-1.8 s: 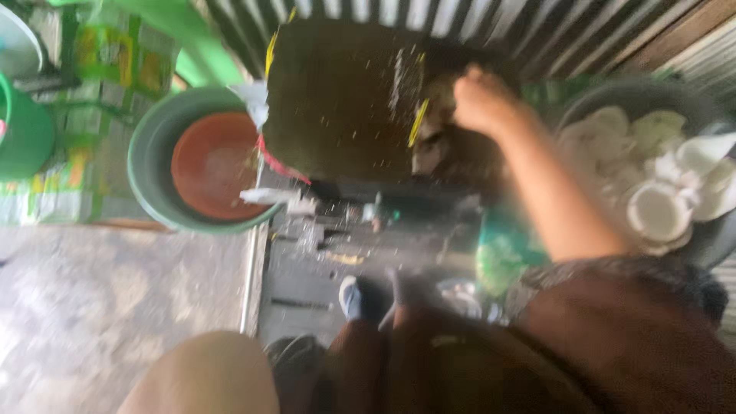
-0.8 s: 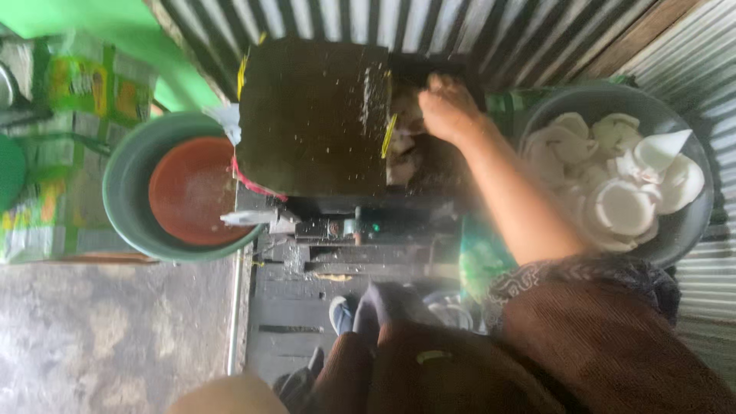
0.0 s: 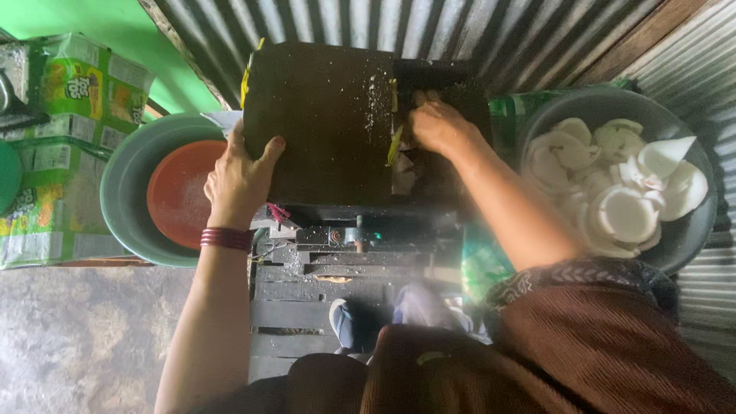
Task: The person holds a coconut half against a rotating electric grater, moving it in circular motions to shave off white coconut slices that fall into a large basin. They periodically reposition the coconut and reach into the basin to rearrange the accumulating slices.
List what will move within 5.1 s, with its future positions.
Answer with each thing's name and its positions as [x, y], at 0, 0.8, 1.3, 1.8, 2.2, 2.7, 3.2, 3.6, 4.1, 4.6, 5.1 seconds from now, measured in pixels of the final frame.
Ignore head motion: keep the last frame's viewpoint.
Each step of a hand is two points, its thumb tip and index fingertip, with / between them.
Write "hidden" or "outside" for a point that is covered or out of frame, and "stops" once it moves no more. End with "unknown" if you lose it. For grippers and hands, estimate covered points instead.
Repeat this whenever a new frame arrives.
left hand: [280, 144]/[235, 119] [287, 129]/[230, 100] [290, 127]/[232, 103] [289, 127]/[235, 106] [291, 128]/[235, 107] [290, 127]/[236, 103] [289, 126]/[238, 105] [292, 125]/[237, 107] [293, 126]/[239, 107] [288, 134]/[241, 113] [289, 127]/[240, 109]
right hand: [423, 126]/[422, 128] [428, 137]/[426, 137] [416, 135]/[415, 135] [419, 134]/[423, 134] [413, 146]/[414, 136] [411, 140]/[411, 138] [421, 126]/[420, 129] [418, 131]/[417, 134] [403, 139]/[398, 142] [552, 143]/[551, 139] [557, 154]/[561, 147]

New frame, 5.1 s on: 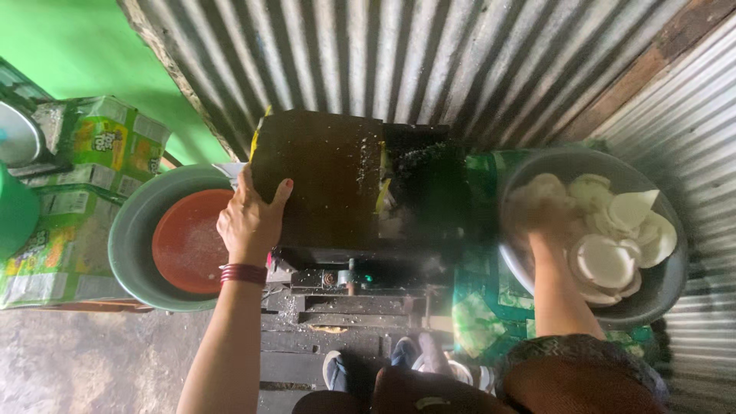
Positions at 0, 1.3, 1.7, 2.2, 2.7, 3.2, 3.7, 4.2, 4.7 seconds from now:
left hand: [290, 181]/[248, 166] [292, 183]/[247, 166] [292, 183]/[248, 166] [292, 185]/[247, 167] [293, 184]/[249, 167] [292, 184]/[247, 167] [291, 185]/[248, 169] [337, 206]/[317, 169] [341, 205]/[318, 166]
right hand: [539, 208]/[543, 201] [407, 194]/[405, 182] [427, 210]/[413, 195] [414, 214]/[409, 199] [423, 210]/[419, 202] [429, 211]/[419, 193] [428, 204]/[431, 200] [410, 199]/[409, 191] [407, 192]/[402, 181]

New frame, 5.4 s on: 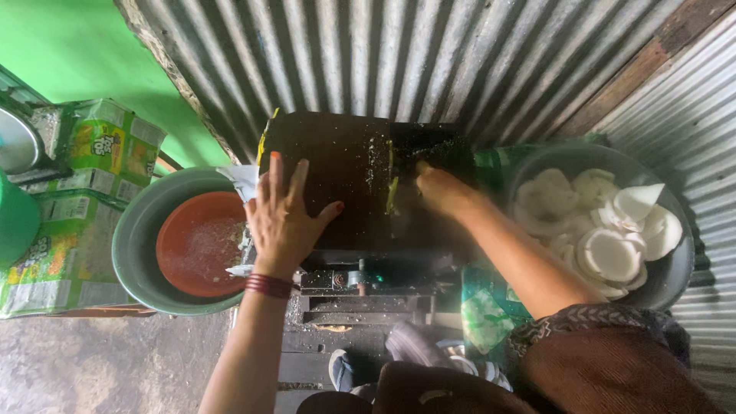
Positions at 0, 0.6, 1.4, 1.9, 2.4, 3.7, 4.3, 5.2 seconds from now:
right hand: [425, 186]/[416, 172] [411, 189]/[403, 183] [406, 197]/[406, 197] [414, 194]/[416, 198] [407, 200]/[406, 200] [411, 208]/[407, 199] [531, 188]/[531, 182] [559, 176]/[564, 165]

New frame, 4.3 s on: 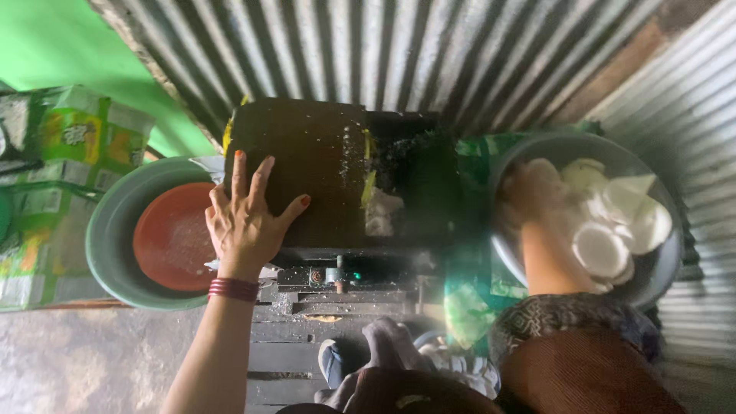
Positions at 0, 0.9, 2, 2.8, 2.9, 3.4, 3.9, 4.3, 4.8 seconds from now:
white coconut piece: hidden hidden [401, 156] [394, 164] [394, 165] [390, 167] [391, 167] [391, 169] [389, 179]
right hand: [522, 178]/[522, 171] [551, 166]/[557, 154] [417, 168]/[414, 128] [409, 174]/[402, 149] [414, 172]/[408, 155] [396, 179]/[405, 160] [397, 168]/[403, 159] [411, 171]/[411, 166] [409, 180]/[405, 176]

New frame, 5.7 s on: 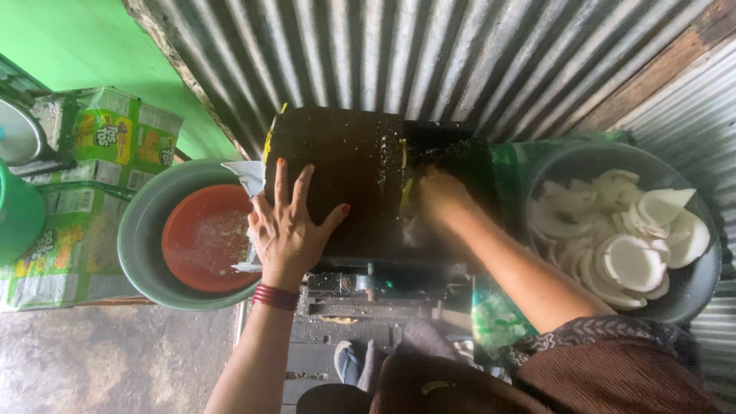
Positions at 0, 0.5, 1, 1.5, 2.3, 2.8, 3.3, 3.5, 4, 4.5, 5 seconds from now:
right hand: [428, 201]/[430, 195] [418, 207]/[420, 200] [443, 190]/[445, 189] [441, 192]/[443, 192] [439, 191]/[438, 188] [437, 200]/[435, 193] [432, 203]/[434, 203] [428, 199]/[429, 202] [434, 194]/[432, 195] [422, 204]/[421, 205] [428, 193]/[422, 189]

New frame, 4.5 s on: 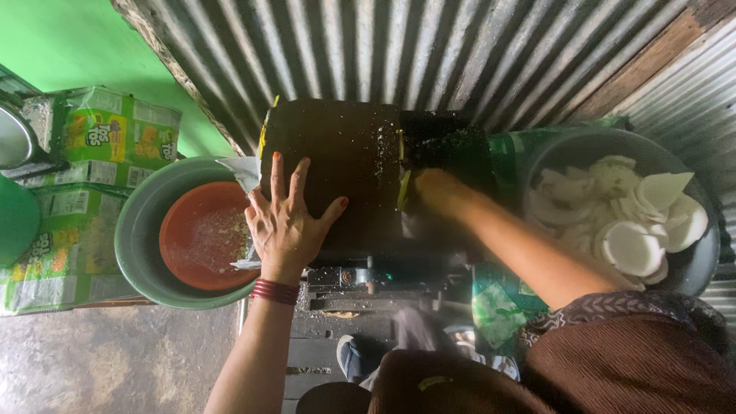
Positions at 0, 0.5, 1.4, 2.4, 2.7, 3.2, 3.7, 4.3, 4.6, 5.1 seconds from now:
white coconut piece: hidden hidden [555, 154] [416, 178] [417, 176] [413, 177] [412, 181] [411, 189] [407, 190] [403, 191]
left hand: [344, 204]/[301, 159] [341, 210]/[301, 165] [341, 208]/[300, 162] [341, 206]/[302, 161] [341, 205]/[302, 161] [340, 206]/[300, 163] [340, 205]/[299, 161] [337, 208]/[300, 163] [337, 209]/[298, 163] [333, 215]/[296, 170]
right hand: [420, 195]/[419, 197] [426, 183]/[420, 180] [582, 170]/[587, 145] [426, 188]/[410, 162] [424, 183]/[416, 168] [415, 175]/[403, 151] [423, 195]/[412, 165] [413, 197]/[408, 166] [419, 207]/[410, 170] [425, 199]/[417, 183]

